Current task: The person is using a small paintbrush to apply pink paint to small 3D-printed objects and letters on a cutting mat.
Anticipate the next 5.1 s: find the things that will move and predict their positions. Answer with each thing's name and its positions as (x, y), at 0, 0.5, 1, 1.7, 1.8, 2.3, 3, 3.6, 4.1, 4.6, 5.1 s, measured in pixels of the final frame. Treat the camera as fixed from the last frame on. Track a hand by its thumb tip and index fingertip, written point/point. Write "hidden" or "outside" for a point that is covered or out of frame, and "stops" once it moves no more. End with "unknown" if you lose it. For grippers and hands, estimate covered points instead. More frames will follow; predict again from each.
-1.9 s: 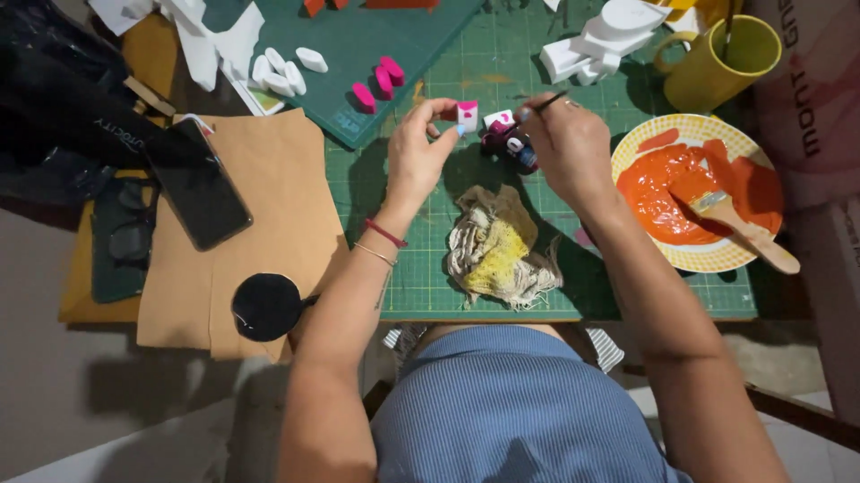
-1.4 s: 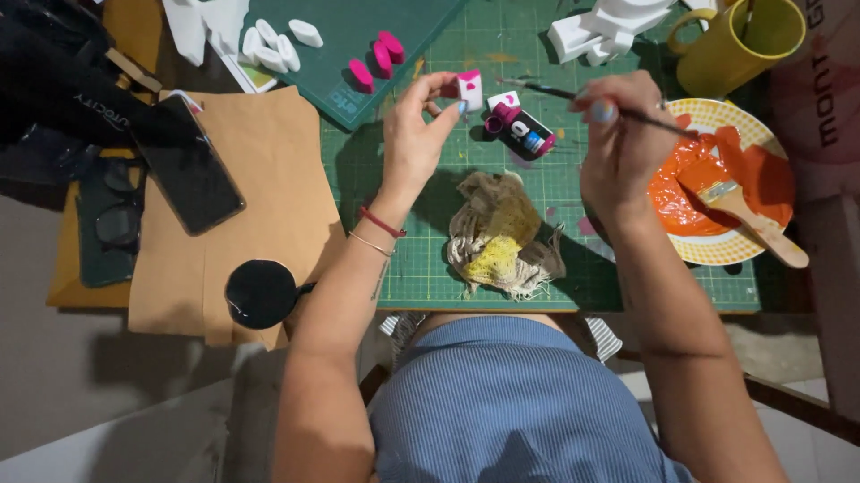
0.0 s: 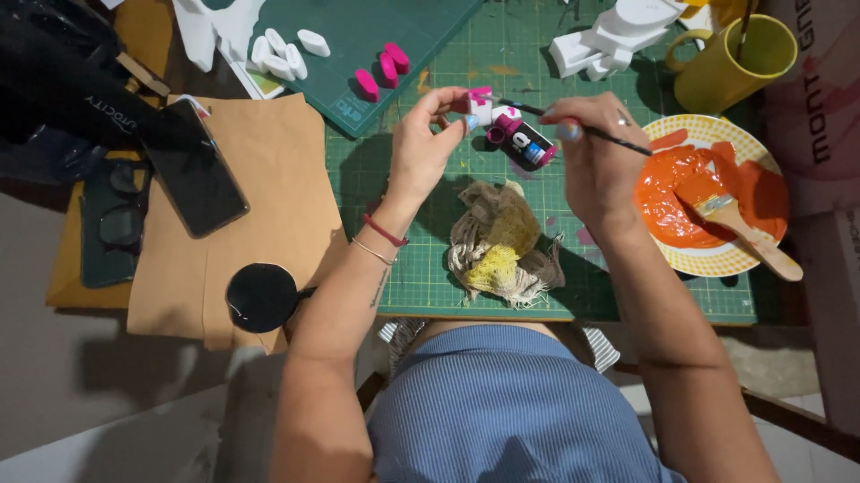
small pink-and-white 3D-printed piece: (480, 105) (479, 103) (478, 104) (478, 104) (479, 102) (480, 104) (479, 103) (476, 100) (472, 96) (467, 93) (466, 87)
thin black paintbrush: (567, 123) (586, 111) (557, 128) (560, 131) (550, 130) (554, 131) (547, 137) (552, 131) (548, 138) (548, 144) (532, 147)
left hand: (469, 120)/(470, 94) (471, 118)/(470, 94) (470, 119)/(470, 95) (471, 118)/(471, 95) (472, 118)/(471, 95) (471, 118)/(472, 95) (471, 119)/(471, 95) (471, 113)/(467, 88) (471, 112)/(463, 83) (464, 106)/(458, 80) (459, 102)/(456, 80)
right hand: (568, 117)/(547, 116) (585, 107)/(563, 108) (561, 119)/(547, 121) (558, 122)/(545, 126) (562, 121)/(544, 126) (556, 124)/(543, 127) (549, 138)/(536, 131) (556, 129)/(543, 122) (546, 133)/(534, 128) (552, 139)/(535, 137) (535, 150)/(523, 141)

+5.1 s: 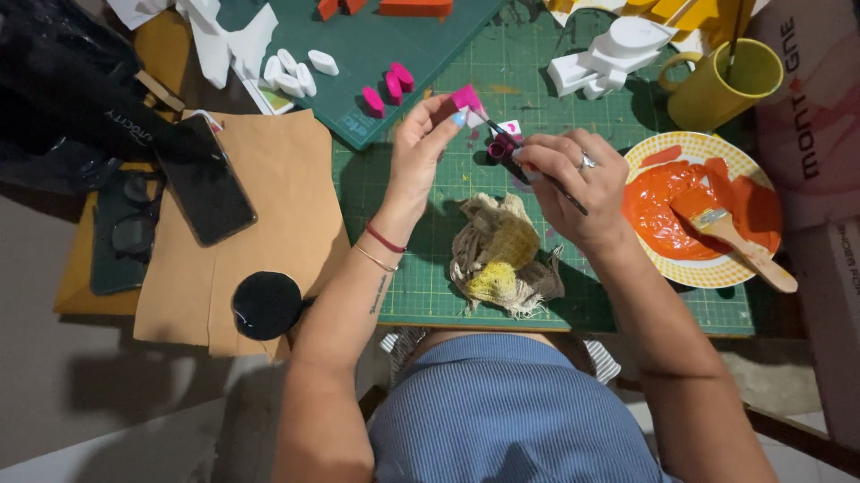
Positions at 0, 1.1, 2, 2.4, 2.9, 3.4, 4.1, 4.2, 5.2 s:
thin black paintbrush: (529, 160) (527, 169) (524, 171) (548, 135) (539, 134) (542, 132) (525, 164) (530, 168) (531, 161)
left hand: (461, 118)/(458, 98) (451, 108)/(448, 103) (454, 111)/(448, 109) (450, 115)/(450, 113) stops
right hand: (533, 163)/(521, 154) (526, 172)/(517, 162) (518, 172)/(508, 162) (532, 130)/(535, 133) (525, 131)/(528, 133) (528, 132)/(531, 131) (528, 168)/(518, 161) (532, 169)/(520, 162) (533, 159)/(522, 154)

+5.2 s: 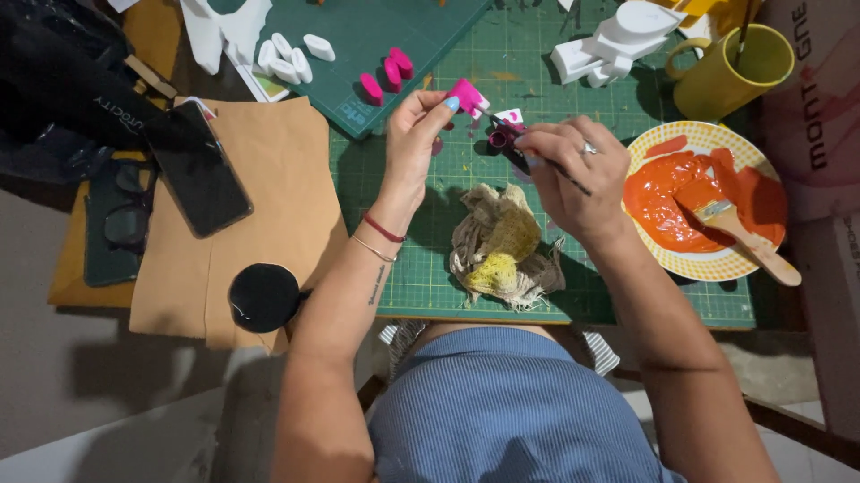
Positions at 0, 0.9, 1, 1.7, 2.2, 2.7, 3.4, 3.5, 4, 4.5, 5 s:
thin black paintbrush: (535, 150) (547, 149) (553, 143) (543, 121) (569, 139) (535, 159) (532, 157) (536, 155) (533, 153) (535, 153) (552, 151)
right hand: (537, 149)/(525, 144) (546, 146)/(536, 140) (558, 137)/(542, 135) (531, 115)/(527, 119) (573, 130)/(556, 135) (535, 160)/(524, 155) (537, 158)/(523, 152) (538, 156)/(526, 152) (534, 152)/(524, 146) (538, 152)/(523, 144) (550, 150)/(535, 142)

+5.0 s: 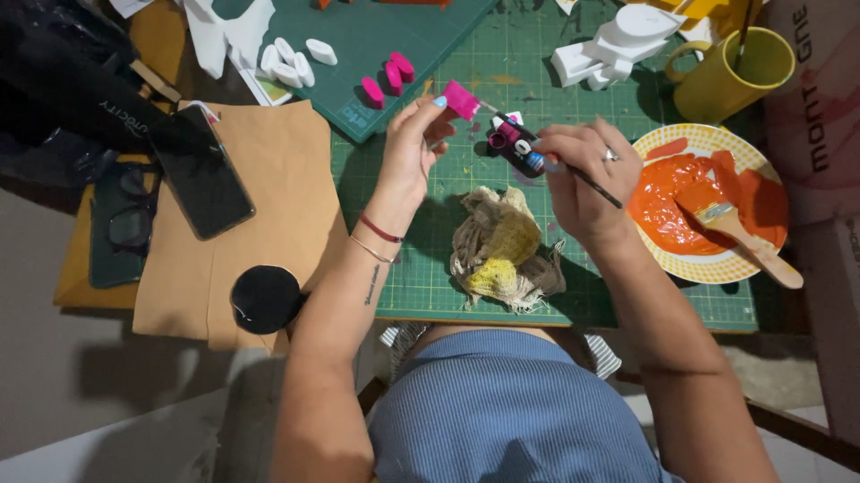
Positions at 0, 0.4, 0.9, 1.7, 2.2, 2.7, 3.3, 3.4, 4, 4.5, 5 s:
small pink-and-white 3D-printed piece: (461, 99) (460, 98) (458, 95) (458, 96) (453, 93) (458, 98) (446, 86) (443, 84) (449, 89) stops
thin black paintbrush: (550, 153) (550, 151) (548, 156) (547, 162) (540, 127) (538, 127) (567, 127) (569, 137) (558, 145) (568, 147) (573, 139)
left hand: (444, 102)/(443, 104) (443, 98)/(446, 102) (440, 97)/(442, 100) (440, 97)/(443, 100) (434, 98)/(443, 92) (441, 102)/(449, 98) (428, 95)/(438, 86) (424, 94)/(434, 86) (429, 97)/(442, 87) (432, 98)/(443, 90) (433, 96)/(437, 96)
right hand: (548, 152)/(533, 145) (552, 156)/(537, 143) (552, 162)/(538, 149) (547, 165)/(533, 156) (525, 125)/(527, 124) (525, 123)/(527, 126) (570, 120)/(550, 124) (582, 135)/(557, 133) (571, 144)/(550, 140) (577, 147)/(555, 145) (583, 150)/(555, 137)

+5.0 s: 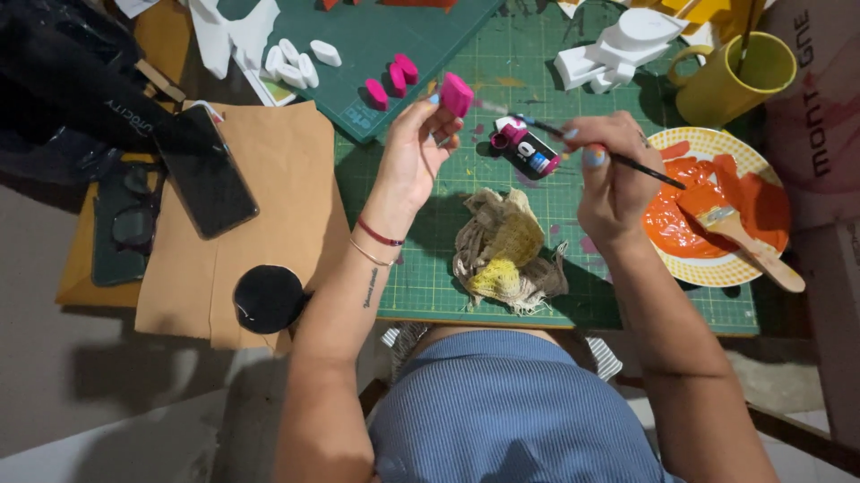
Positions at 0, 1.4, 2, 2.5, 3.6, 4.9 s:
small pink-and-white 3D-printed piece: (456, 95) (468, 95) (475, 98) (480, 103) (487, 105) (488, 110)
thin black paintbrush: (578, 142) (560, 154) (566, 152) (575, 144) (606, 115) (610, 139)
left hand: (438, 98)/(442, 98) (448, 103)/(447, 94) (461, 106)/(456, 98) (472, 113)/(464, 103) (464, 111)/(468, 92) (467, 115)/(470, 95)
right hand: (588, 153)/(560, 140) (565, 154)/(549, 148) (570, 146)/(553, 146) (582, 142)/(557, 132) (610, 106)/(589, 110) (623, 135)/(594, 134)

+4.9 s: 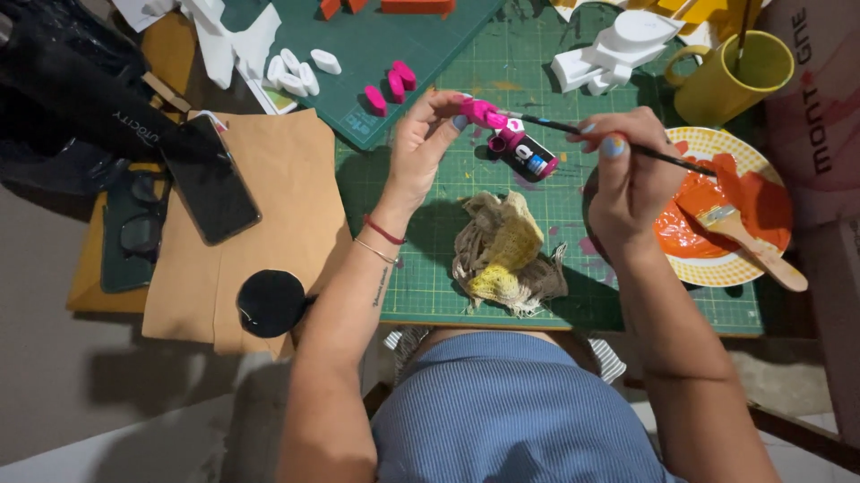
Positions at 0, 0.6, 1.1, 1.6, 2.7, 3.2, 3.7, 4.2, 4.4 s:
thin black paintbrush: (602, 140) (616, 142) (589, 160) (593, 161) (618, 148) (609, 156) (601, 150) (608, 149) (623, 151)
right hand: (614, 135)/(586, 135) (635, 145)/(608, 137) (605, 158)/(576, 154) (600, 157)/(572, 156) (627, 141)/(600, 144) (618, 153)/(586, 145) (612, 149)/(582, 143) (619, 148)/(586, 144) (626, 146)/(596, 144)

